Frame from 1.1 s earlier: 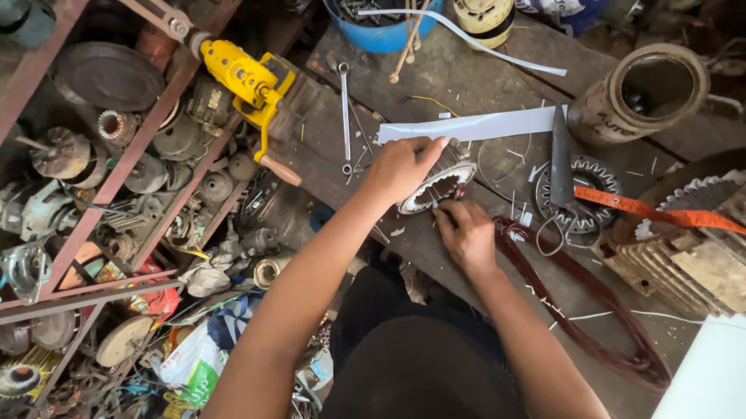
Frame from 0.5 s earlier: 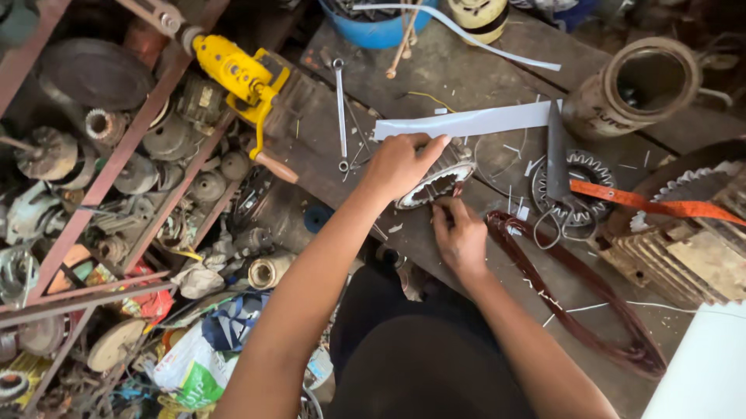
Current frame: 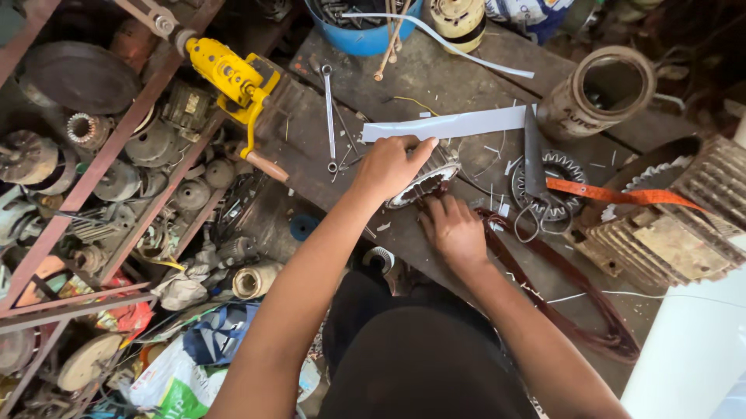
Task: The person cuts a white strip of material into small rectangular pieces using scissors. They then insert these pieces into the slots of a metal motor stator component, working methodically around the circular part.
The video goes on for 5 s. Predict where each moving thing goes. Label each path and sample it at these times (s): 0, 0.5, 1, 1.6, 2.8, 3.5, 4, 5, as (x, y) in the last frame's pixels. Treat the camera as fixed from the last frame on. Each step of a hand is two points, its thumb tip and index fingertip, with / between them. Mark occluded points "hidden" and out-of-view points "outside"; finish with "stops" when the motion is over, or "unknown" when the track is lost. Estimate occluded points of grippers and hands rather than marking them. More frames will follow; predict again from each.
round metal motor stator: (424, 178) (423, 177) (420, 176) (420, 172) (409, 187) (412, 172) (412, 172) (424, 158)
left hand: (432, 144)/(422, 150) (434, 143)/(420, 149) (435, 142)/(428, 142) (426, 129)/(415, 137) (408, 202)/(411, 177) (435, 205)/(417, 180) (433, 210)/(414, 186) (430, 190)/(405, 191)
right hand: (422, 216)/(431, 202) (419, 212)/(441, 198) (425, 208)/(443, 191) (470, 203)/(478, 201) (416, 180)/(420, 148) (386, 151)/(400, 149) (392, 145)/(413, 149) (397, 107)/(414, 118)

